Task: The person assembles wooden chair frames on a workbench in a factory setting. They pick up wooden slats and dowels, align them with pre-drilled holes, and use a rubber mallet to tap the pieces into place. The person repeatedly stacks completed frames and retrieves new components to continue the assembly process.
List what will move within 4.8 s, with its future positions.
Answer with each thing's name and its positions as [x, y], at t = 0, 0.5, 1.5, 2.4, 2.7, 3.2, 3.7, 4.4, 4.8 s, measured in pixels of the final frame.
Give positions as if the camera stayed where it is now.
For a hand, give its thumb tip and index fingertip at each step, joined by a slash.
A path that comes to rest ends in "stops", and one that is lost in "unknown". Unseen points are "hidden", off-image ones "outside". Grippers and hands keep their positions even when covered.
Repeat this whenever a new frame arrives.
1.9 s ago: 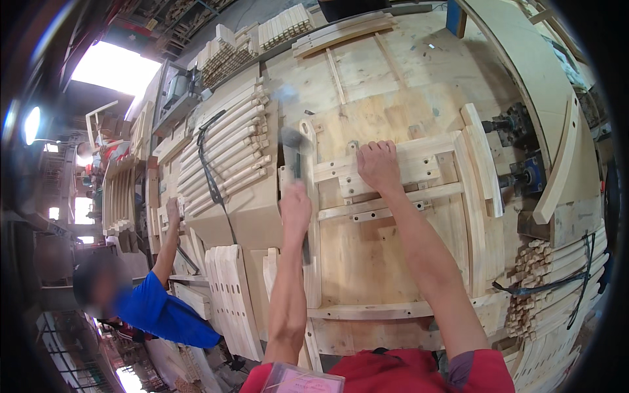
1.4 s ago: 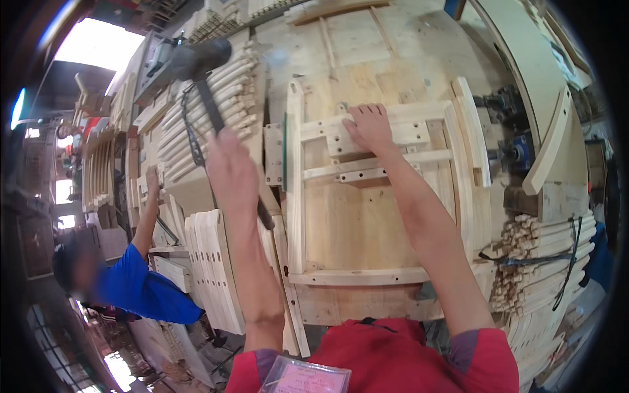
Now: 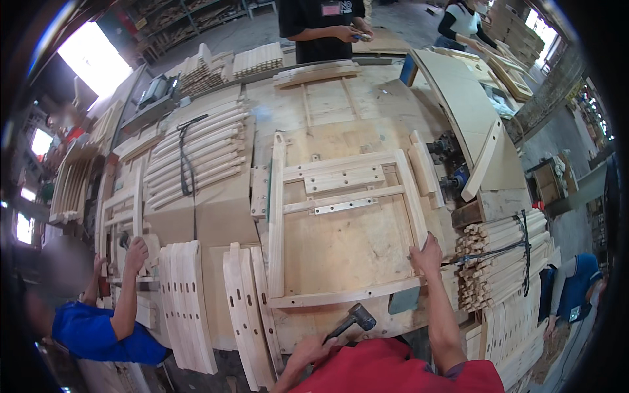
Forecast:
black rubber mallet: [346, 324] [333, 330] stops
assembled wooden chair frame: [344, 197] [368, 175] [459, 77] [501, 60] stops
curved slotted wooden side rail: [241, 314] [241, 314] hidden [383, 216] [374, 251] [395, 223] [420, 202] stops
curved slotted wooden side rail: hidden hidden hidden [242, 326] [242, 326] [221, 319] [288, 202] [275, 203] [281, 200]
left hand: [333, 337]/[325, 338] [298, 266]/[284, 263] [429, 201]/[418, 181] [390, 290]/[376, 267] [300, 307]/[289, 300] [242, 363]/[238, 358] [297, 238]/[280, 228] [279, 241]/[262, 228] [284, 241]/[271, 225]
right hand: [412, 248]/[428, 232] [451, 240]/[448, 222] [495, 103]/[489, 103] [424, 200]/[417, 186] [385, 258]/[383, 239] [404, 249]/[406, 232] [415, 223]/[423, 213] [469, 246]/[476, 242] [486, 254]/[494, 252]

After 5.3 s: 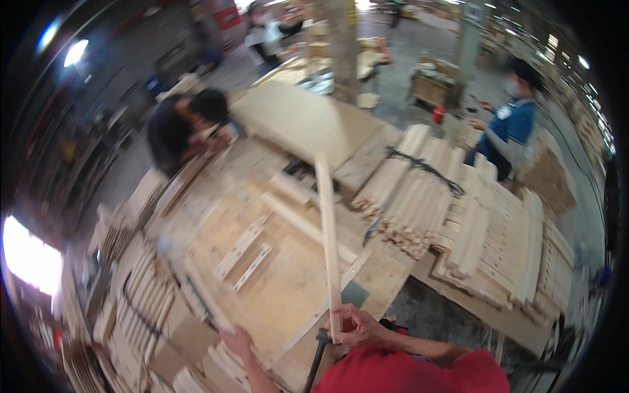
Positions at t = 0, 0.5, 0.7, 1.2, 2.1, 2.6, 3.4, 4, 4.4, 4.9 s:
curved slotted wooden side rail: [214, 307] [216, 303] [217, 300] [214, 300] [214, 299] [207, 294] [214, 295] [213, 295] [218, 294] [228, 304]
wooden dowel crossbar: [329, 241] [270, 225] [232, 268] [256, 260] [258, 259] [248, 261] [257, 258] [253, 262] stops
flat wooden slat with two holes: [185, 184] [185, 184] [185, 184] [185, 184] [185, 184] [185, 184] [185, 184] [185, 184] [185, 184] [175, 204]
flat wooden slat with two holes: [179, 179] [179, 179] [179, 179] [179, 179] [179, 179] [179, 179] [179, 179] [179, 179] [179, 179] [171, 201]
left hand: [237, 324]/[221, 323] [241, 324]/[226, 327] [242, 323]/[228, 325] [242, 327]/[227, 328] [245, 329]/[226, 329] [241, 313]/[225, 307] [240, 320]/[221, 319] [243, 326]/[226, 322] [250, 331]/[234, 328] [243, 324]/[233, 325]
right hand: [337, 330]/[332, 303] [259, 268]/[253, 239] [259, 255]/[247, 243] [263, 257]/[255, 254] [236, 297]/[229, 296] [260, 270]/[257, 252] [239, 292]/[233, 284] [241, 298]/[232, 293] [197, 201]/[187, 185] [180, 202]/[173, 184]

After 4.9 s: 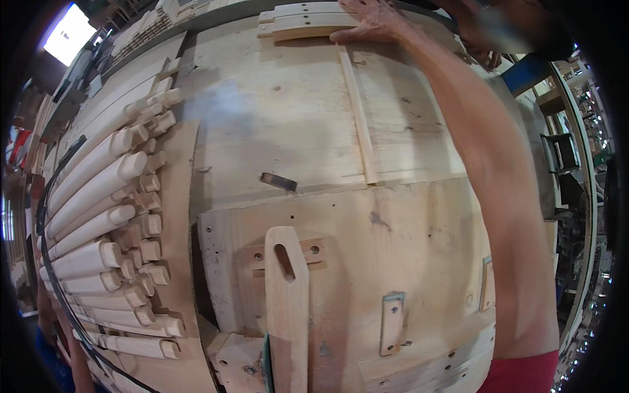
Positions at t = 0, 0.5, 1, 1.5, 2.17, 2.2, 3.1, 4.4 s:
curved slotted wooden side rail: [288, 339] [286, 348] [284, 359] [294, 355] [307, 356] [298, 359] outside outside
flat wooden slat with two holes: [334, 27] [438, 136] [492, 168] [515, 238] [510, 179] [498, 182] stops
flat wooden slat with two holes: [332, 13] [434, 108] [474, 123] stops
right hand: [356, 34]/outside [425, 161]/[430, 116] [482, 197]/[496, 150] [497, 238]/[503, 212] [459, 207]/[472, 161] [451, 239]/[467, 189] outside outside

